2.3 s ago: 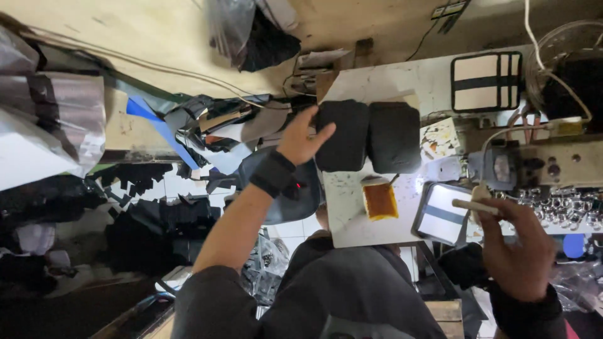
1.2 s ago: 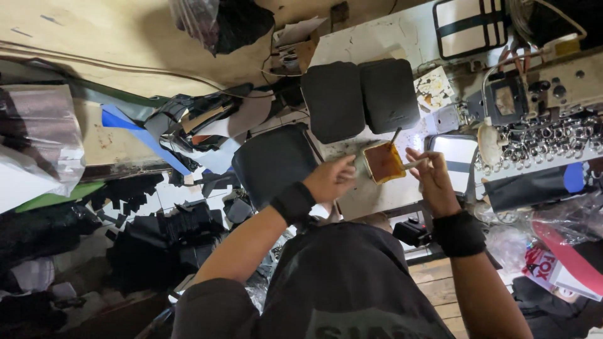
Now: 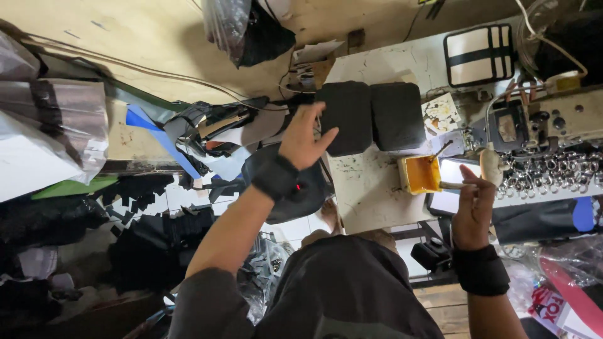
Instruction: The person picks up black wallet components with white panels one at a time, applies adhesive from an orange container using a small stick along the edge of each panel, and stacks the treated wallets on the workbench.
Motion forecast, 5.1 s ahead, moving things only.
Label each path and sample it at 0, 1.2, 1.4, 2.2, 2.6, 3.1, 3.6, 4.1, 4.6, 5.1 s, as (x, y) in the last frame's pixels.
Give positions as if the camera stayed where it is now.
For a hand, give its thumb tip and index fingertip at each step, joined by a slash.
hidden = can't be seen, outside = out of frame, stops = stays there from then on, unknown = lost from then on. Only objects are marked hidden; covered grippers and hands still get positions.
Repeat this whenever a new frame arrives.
small glue stick: (456, 186) (435, 181) (455, 178) (437, 187) (431, 189) (434, 190) (435, 185) (449, 180) (448, 188) (431, 194)
thin stack of black wallet panels: (344, 118) (355, 131) (371, 174) (363, 187) (351, 191) (351, 191) (351, 191) (351, 191) (351, 191) hidden
medium stack of black wallet panels: hidden (335, 115) (335, 115) (335, 115) (335, 115) (338, 120) (342, 122) (350, 137) (371, 176) (365, 183)
left hand: (335, 130)/(324, 106) (356, 138)/(346, 104) (349, 192)/(366, 176) (358, 207)/(363, 207) (323, 136)/(310, 120) (353, 134)/(330, 120) (358, 139)/(338, 117) (346, 159)/(346, 125) (361, 189)/(362, 193) (350, 199)/(361, 199)
right hand: (470, 187)/(468, 181) (451, 180)/(448, 176) (468, 178)/(468, 175) (450, 186)/(447, 182) (442, 190)/(440, 185) (445, 189)/(443, 185) (447, 184)/(445, 179) (460, 179)/(461, 177) (461, 188)/(460, 185) (441, 193)/(440, 187)

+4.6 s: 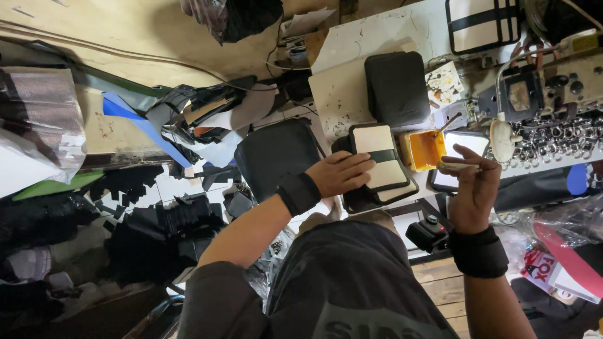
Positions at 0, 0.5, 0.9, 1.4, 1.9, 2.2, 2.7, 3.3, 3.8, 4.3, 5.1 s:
small glue stick: (457, 167) (440, 173) (389, 168) (381, 169) (409, 165) (431, 159) (436, 167) (436, 171) (437, 172) (437, 168) (439, 167)
medium stack of black wallet panels: (379, 160) (371, 167) (366, 173) (362, 175) (364, 181) stops
left hand: (364, 173)/(365, 177) (352, 184)/(364, 183) (343, 190)/(366, 187) (357, 187)/(327, 141) (348, 169)/(336, 131) (358, 160)/(354, 134) (384, 94)/(355, 75) (390, 103)/(357, 72) (388, 97)/(357, 68) (389, 95)/(359, 70) (382, 94)/(366, 52)
right hand: (472, 166)/(470, 162) (450, 172)/(448, 166) (399, 163)/(395, 163) (392, 165)/(387, 166) (423, 162)/(419, 158) (437, 160)/(439, 153) (446, 166)/(444, 159) stops

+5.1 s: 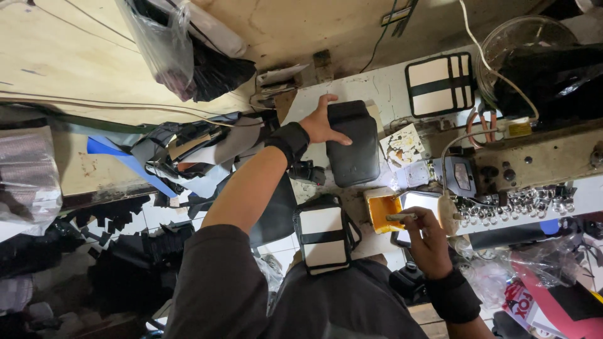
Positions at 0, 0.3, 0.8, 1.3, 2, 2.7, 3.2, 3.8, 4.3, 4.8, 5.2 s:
small glue stick: (401, 217) (400, 214) (394, 204) (405, 216) (351, 226) (344, 220) (340, 224) (402, 261) (393, 223) (391, 193) (391, 193)
thick stack of black wallet panels: (352, 144) (345, 130) (329, 190) (324, 231) stops
left hand: (348, 141)/(337, 97) (346, 145)/(335, 82) (322, 228)/(332, 215) (324, 255)/(326, 289) (315, 279)/(326, 282) (304, 236)/(284, 193) (310, 242)/(288, 196) (300, 253)/(277, 201) (305, 287)/(288, 217) (298, 296)/(283, 213) (303, 289)/(284, 210)
right hand: (408, 219)/(405, 212) (406, 216)/(406, 209) (402, 203)/(400, 198) (413, 215)/(413, 210) (366, 227)/(360, 224) (357, 222)/(350, 218) (353, 223)/(346, 221) (420, 262)/(416, 254) (403, 224)/(401, 218) (390, 195)/(392, 186) (392, 192)/(393, 185)

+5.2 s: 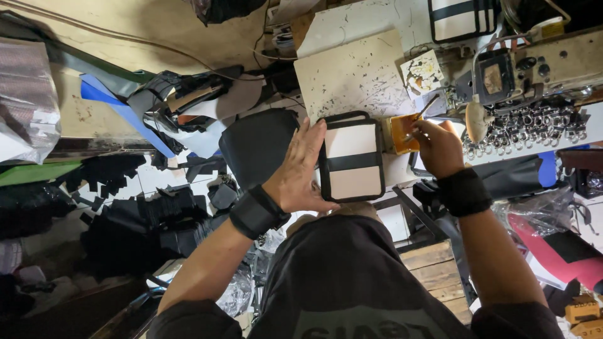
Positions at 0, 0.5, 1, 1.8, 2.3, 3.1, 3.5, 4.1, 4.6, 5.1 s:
small glue stick: (413, 134) (414, 142) (402, 169) (332, 178) (330, 180) (400, 154) (440, 148) (509, 142) (500, 150) (503, 148)
black wallet piece with white panels: (352, 161) (352, 161) (352, 161) (352, 161) (352, 161) (352, 161) (360, 161) (432, 9) outside (416, 30)
left hand: (340, 210)/(323, 126) (340, 212)/(326, 126) (343, 212)/(324, 129) (340, 211)/(322, 128) (342, 213)/(322, 130) (355, 153)/(360, 117) (361, 152)/(384, 124) outside (412, 18)/(412, 16) (406, 52)/(392, 45)
right hand: (414, 133)/(414, 126) (415, 139)/(414, 129) (414, 172)/(407, 155) (335, 177)/(328, 166) (336, 178)/(326, 170) (413, 156)/(412, 146) (451, 154)/(452, 144) (518, 151)/(522, 140) (512, 155)/(510, 147) (513, 153)/(510, 143)

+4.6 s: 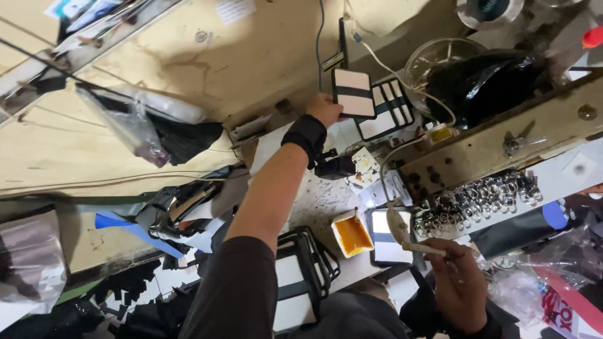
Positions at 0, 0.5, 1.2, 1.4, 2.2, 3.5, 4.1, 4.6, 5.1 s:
small glue stick: (424, 249) (428, 245) (409, 241) (386, 254) (303, 295) (266, 308) (268, 299) (327, 295) (364, 277)
black wallet piece with white panels: (353, 93) (352, 115) (359, 116) stops
black wallet piece with white panels: (292, 290) (292, 290) (292, 290) (292, 290) (292, 290) (292, 290) (292, 290) (292, 290) (310, 266)
left hand: (344, 108)/(344, 106) (349, 134)/(337, 129) (328, 107)/(323, 103) (284, 162)/(278, 151) (271, 323)/(255, 277) (288, 326)/(250, 258) (284, 329)/(248, 257) (268, 302)/(247, 255) (302, 253)/(323, 226)
right hand: (435, 253)/(432, 244) (438, 250)/(434, 239) (419, 247)/(417, 235) (398, 254)/(398, 247) (311, 300)/(307, 289) (272, 306)/(265, 304) (281, 299)/(267, 301) (337, 298)/(332, 291) (378, 281)/(373, 274)

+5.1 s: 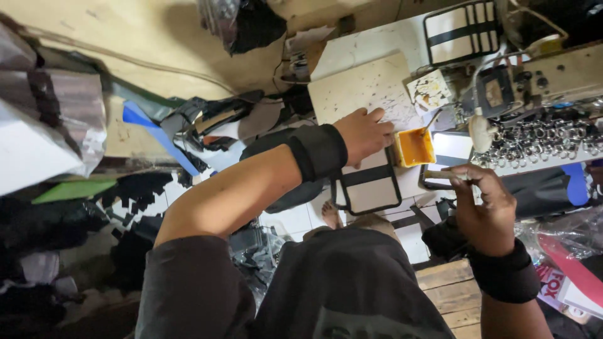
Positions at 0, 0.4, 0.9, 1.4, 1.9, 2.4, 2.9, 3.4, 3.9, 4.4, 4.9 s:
small glue stick: (445, 175) (471, 165) (479, 168) (482, 167) (472, 166) (435, 164) (418, 156) (420, 157) (441, 163) (345, 197) (335, 213)
black wallet piece with white panels: (368, 175) (382, 141) (430, 37) (416, 49) (436, 45) stops
left hand: (357, 166)/(388, 140) (381, 130)/(381, 118) (409, 61)/(399, 55) (401, 76)/(394, 76) (397, 63)/(394, 55) (337, 135)/(326, 132) (335, 205)/(320, 212) (334, 221)/(328, 229) (341, 226)/(325, 217) (342, 231)/(327, 154) (340, 230)/(327, 154)
right hand: (460, 178)/(457, 171) (485, 169)/(483, 161) (491, 176)/(488, 162) (489, 173)/(486, 161) (482, 171)/(477, 162) (441, 164)/(438, 157) (420, 158)/(416, 151) (425, 153)/(425, 148) (452, 162)/(447, 149) (347, 195)/(343, 183) (339, 210)/(331, 201)

